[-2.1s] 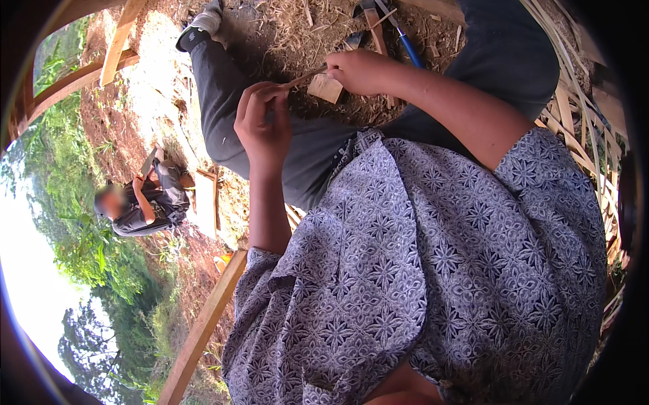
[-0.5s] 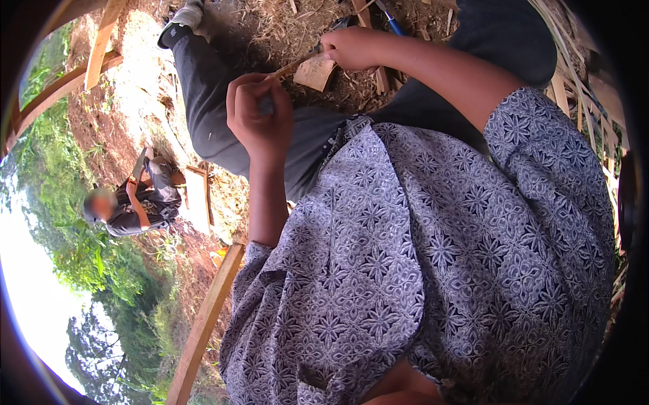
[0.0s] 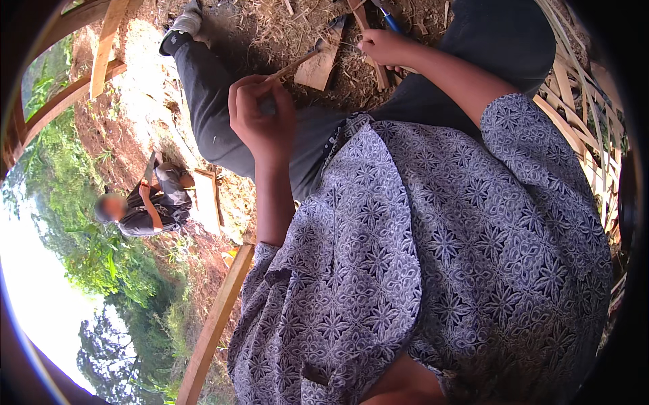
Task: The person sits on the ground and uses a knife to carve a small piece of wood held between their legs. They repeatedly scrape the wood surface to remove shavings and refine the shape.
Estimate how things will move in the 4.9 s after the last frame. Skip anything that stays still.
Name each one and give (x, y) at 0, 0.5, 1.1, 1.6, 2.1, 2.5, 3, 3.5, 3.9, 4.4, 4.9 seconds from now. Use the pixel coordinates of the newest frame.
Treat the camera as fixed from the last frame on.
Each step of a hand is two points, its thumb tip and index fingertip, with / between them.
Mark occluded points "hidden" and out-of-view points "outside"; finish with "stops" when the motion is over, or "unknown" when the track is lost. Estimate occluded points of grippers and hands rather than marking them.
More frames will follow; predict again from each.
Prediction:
thin bamboo stick: (284, 71) (301, 74) (322, 79) (345, 76) (328, 79) (332, 77) (319, 83) (320, 83) (325, 80) (318, 80) (324, 76)
small knife with pale handle: (360, 48) (333, 60) (357, 57) (365, 53) (365, 59) (356, 50) (358, 55) (350, 50) (352, 49) (354, 55) (373, 47)
left hand: (275, 85)/(271, 86) (295, 86)/(292, 89) (333, 100)/(323, 99) (373, 108)/(366, 106) (350, 100)/(338, 101) (357, 97)/(345, 98) (332, 97)/(318, 99) (334, 94)/(320, 96) (339, 98)/(328, 99) (334, 97)/(325, 100) (344, 99)/(333, 100)
right hand: (355, 51)/(361, 53) (333, 61)/(334, 56) (358, 59)/(377, 59) (365, 54)/(381, 51) (364, 58)/(384, 59) (355, 49)/(373, 45) (357, 56)/(379, 57) (349, 50)/(367, 49) (353, 49)/(372, 49) (355, 56)/(376, 51) (375, 49)/(393, 51)

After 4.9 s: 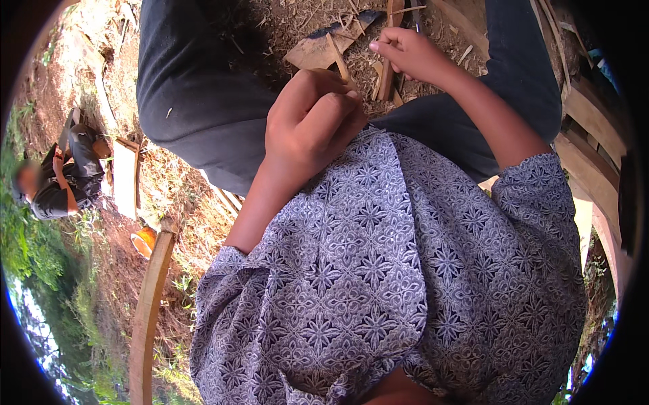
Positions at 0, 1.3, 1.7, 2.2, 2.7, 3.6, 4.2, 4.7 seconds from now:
thin bamboo stick: (342, 65) (330, 63) (335, 63) (295, 61) (304, 61) (314, 64) (315, 78) (326, 85)
small knife with pale handle: (368, 44) (346, 40) (339, 32) (328, 40) (315, 29) (327, 33) (344, 40) (341, 58)
left hand: (351, 96)/(347, 96) (329, 84)/(329, 86) (333, 84)/(333, 86) (278, 76)/(273, 82) (294, 74)/(290, 80) (310, 73)/(301, 77) (309, 95)/(302, 98) (334, 116)/(328, 113)
right hand: (371, 46)/(385, 55) (348, 41)/(367, 46) (342, 31)/(355, 38) (331, 38)/(346, 46) (320, 29)/(333, 28) (329, 32)/(344, 33) (344, 40)/(357, 45) (343, 58)/(357, 62)

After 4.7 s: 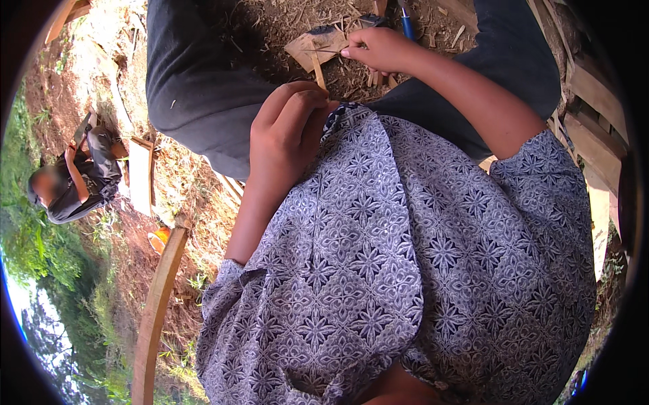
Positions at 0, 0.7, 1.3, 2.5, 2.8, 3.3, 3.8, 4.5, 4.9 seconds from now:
thin bamboo stick: (318, 73) (317, 75) (316, 69) (290, 75) (291, 75) (299, 75) (291, 75) (290, 81) (296, 78)
small knife with pale handle: (341, 53) (344, 40) (334, 41) (331, 35) (331, 45) (335, 37) (329, 42) (328, 40) (327, 27)
left hand: (329, 103)/(321, 99) (330, 107)/(322, 102) (334, 102)/(325, 99) (285, 95)/(274, 99) (289, 93)/(276, 98) (298, 94)/(286, 99) (288, 91)/(275, 98) (283, 100)/(273, 106) (298, 97)/(284, 104)
right hand: (342, 52)/(358, 55) (345, 41)/(361, 46) (334, 40)/(350, 40) (332, 35)/(346, 41) (331, 44)/(346, 48) (336, 36)/(353, 39) (329, 43)/(345, 45) (331, 43)/(351, 47) (332, 31)/(348, 27)

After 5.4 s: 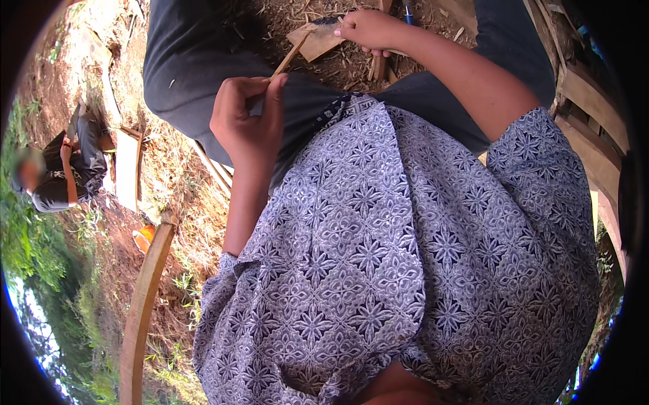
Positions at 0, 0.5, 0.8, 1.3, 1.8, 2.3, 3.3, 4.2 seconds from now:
thin bamboo stick: (287, 61) (292, 60) (290, 62) (288, 68) (286, 67) (287, 66) (296, 51) (273, 64)
small knife with pale handle: (335, 30) (331, 31) (341, 27) (336, 37) (328, 31) (334, 33) (312, 28) (345, 36)
left hand: (276, 78)/(265, 88) (290, 75)/(273, 89) (288, 83)/(272, 96) (281, 89)/(269, 102) (268, 95)/(261, 107) (282, 93)/(271, 99) (295, 65)/(280, 74) (250, 90)/(245, 86)
right hand: (337, 32)/(354, 38) (338, 33)/(355, 35) (342, 27)/(353, 39) (336, 36)/(352, 38) (329, 30)/(345, 36) (336, 33)/(349, 39) (340, 26)/(337, 21) (341, 36)/(338, 31)

